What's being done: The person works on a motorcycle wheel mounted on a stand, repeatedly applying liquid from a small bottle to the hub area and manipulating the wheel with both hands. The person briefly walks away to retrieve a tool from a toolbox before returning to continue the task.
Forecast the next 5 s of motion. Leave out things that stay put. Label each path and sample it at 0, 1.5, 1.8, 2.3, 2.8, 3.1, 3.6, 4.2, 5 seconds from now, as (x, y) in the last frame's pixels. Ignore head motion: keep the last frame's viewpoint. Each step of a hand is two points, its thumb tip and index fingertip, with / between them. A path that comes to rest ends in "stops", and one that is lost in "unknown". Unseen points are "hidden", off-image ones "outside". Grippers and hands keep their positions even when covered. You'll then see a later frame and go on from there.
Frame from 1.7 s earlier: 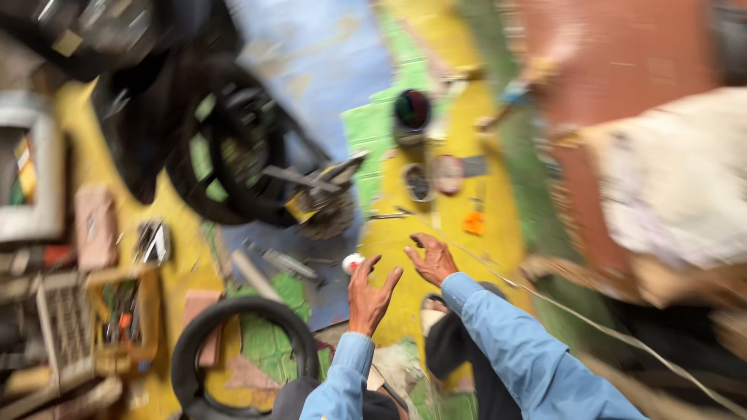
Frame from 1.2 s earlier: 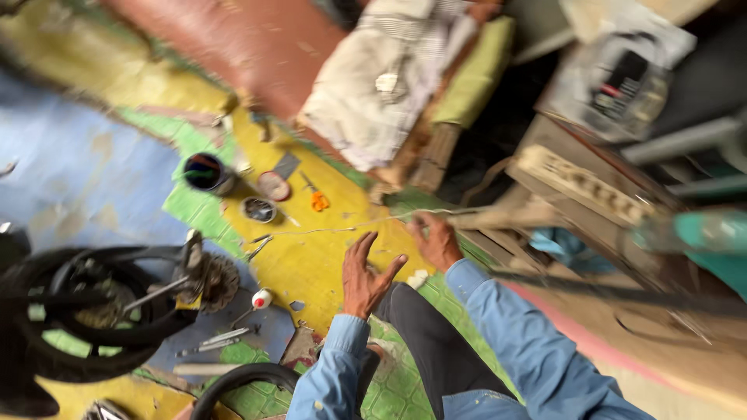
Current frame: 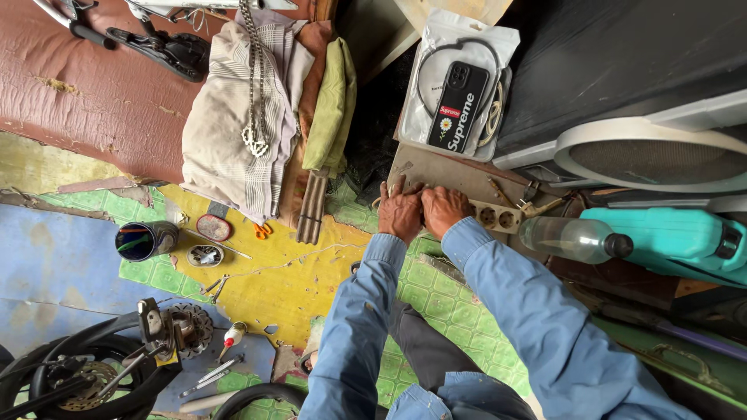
thin white power cord with plug: (333, 249) (336, 254) (334, 254) (315, 261) (177, 297) stops
cream power strip: (476, 215) (479, 218) (435, 218) (410, 208) (416, 211) (419, 212) (419, 212) hidden hidden
left hand: (427, 207)/(431, 180) (427, 206)/(434, 187) (427, 205)/(435, 188) (384, 218)/(381, 187) (275, 317)/(259, 312) (251, 379)/(237, 377) outside outside outside
right hand: (422, 196)/(427, 198) (430, 204)/(435, 206) (431, 200)/(438, 203) (413, 192)/(415, 184) (247, 202)/(227, 183) (287, 235)/(279, 217) (268, 300)/(262, 278) (158, 318)/(152, 305) (130, 308)/(128, 302)

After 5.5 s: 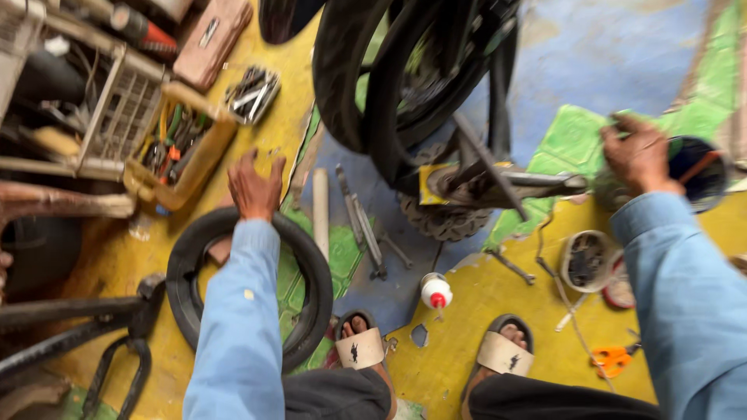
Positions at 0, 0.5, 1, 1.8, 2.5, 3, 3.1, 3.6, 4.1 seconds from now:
left hand: (288, 145)/(256, 135) (309, 112)/(271, 102) (359, 63)/(321, 38) (370, 54)/(317, 16) (373, 52)/(332, 27) (380, 56)/(335, 27) (381, 57)/(336, 27) (384, 58)/(340, 29) (384, 61)/(339, 34)
right hand: (592, 111)/(604, 98) (602, 77)/(603, 61) (473, 80)/(484, 85) (436, 89)/(457, 92) (443, 80)/(470, 89) (450, 85)/(471, 90) (450, 86)/(474, 93) (453, 91)/(474, 92) (459, 82)/(478, 96)

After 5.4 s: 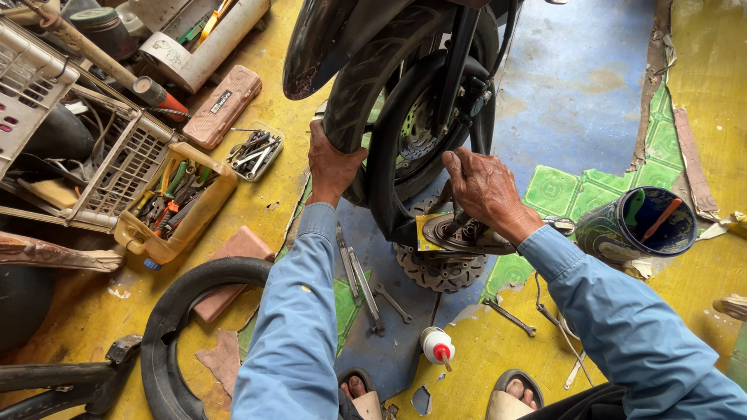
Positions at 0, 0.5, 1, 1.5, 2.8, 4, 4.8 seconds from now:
right hand: (445, 156)/(459, 173) (445, 154)/(457, 172) (446, 153)/(457, 169) (446, 152)/(456, 168) (446, 151)/(456, 170) (442, 142)/(454, 160) (443, 140)/(454, 158)

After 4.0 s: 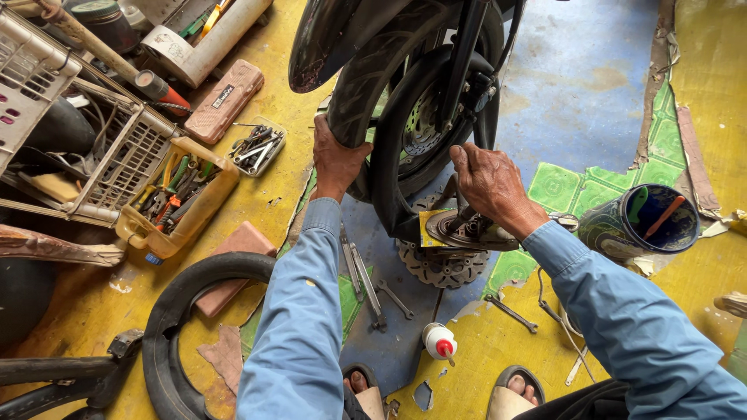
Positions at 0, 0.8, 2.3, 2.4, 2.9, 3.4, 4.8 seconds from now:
small white bottle with red nozzle cap: (439, 341) (439, 341) (439, 341) (439, 341) (439, 341) (447, 321) (499, 294)
left hand: (370, 144)/(336, 121) (371, 142)/(335, 118) (376, 132)/(336, 105) (378, 133)/(331, 101) (379, 140)/(330, 98) stops
right hand: (453, 148)/(463, 167) (453, 146)/(463, 164) (446, 274)/(433, 250) (472, 310)/(450, 281) (462, 350)/(437, 298) (453, 348)/(447, 310) (481, 295)/(497, 297)

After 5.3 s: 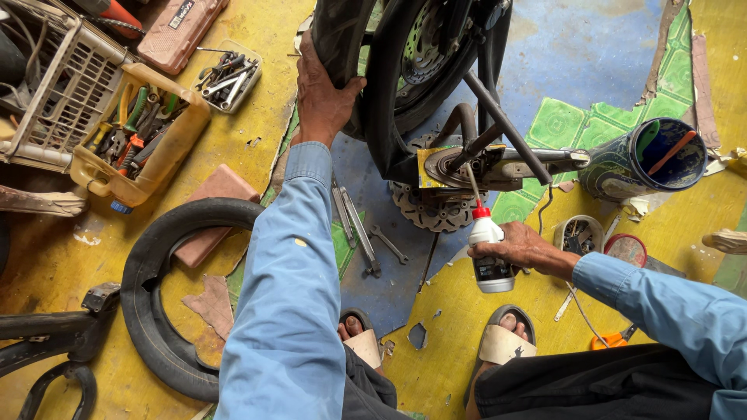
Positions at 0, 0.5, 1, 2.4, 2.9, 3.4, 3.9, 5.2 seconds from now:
small white bottle with red nozzle cap: (490, 253) (481, 256) (460, 278) (456, 288) stops
right hand: (470, 254)/(484, 253) (461, 271)/(468, 238) (467, 299)/(444, 267) (471, 110)/(495, 125) stops

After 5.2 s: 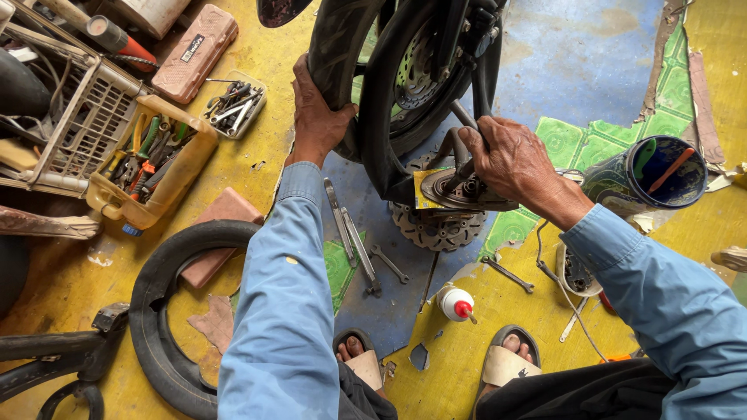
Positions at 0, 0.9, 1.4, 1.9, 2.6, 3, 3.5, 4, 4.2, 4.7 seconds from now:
small white bottle with red nozzle cap: (456, 303) (456, 303) (456, 303) (456, 303) (456, 303) (456, 303) (456, 303) (456, 303) (456, 303) (438, 317)
left hand: (356, 108)/(308, 51) (359, 107)/(311, 49) (356, 108)/(308, 51) (356, 107)/(307, 49) (356, 107)/(306, 47) (354, 107)/(305, 50) (353, 107)/(303, 50) (378, 86)/(339, 53) (474, 147)/(455, 87) (478, 193)/(456, 142)
right hand: (461, 131)/(484, 145) (464, 130)/(486, 146) (462, 131)/(485, 147) (461, 131)/(484, 146) (462, 129)/(485, 146) (461, 129)/(484, 146) (459, 129)/(482, 145) (464, 123)/(476, 147) (512, 159)/(522, 165) (445, 344)/(422, 292)

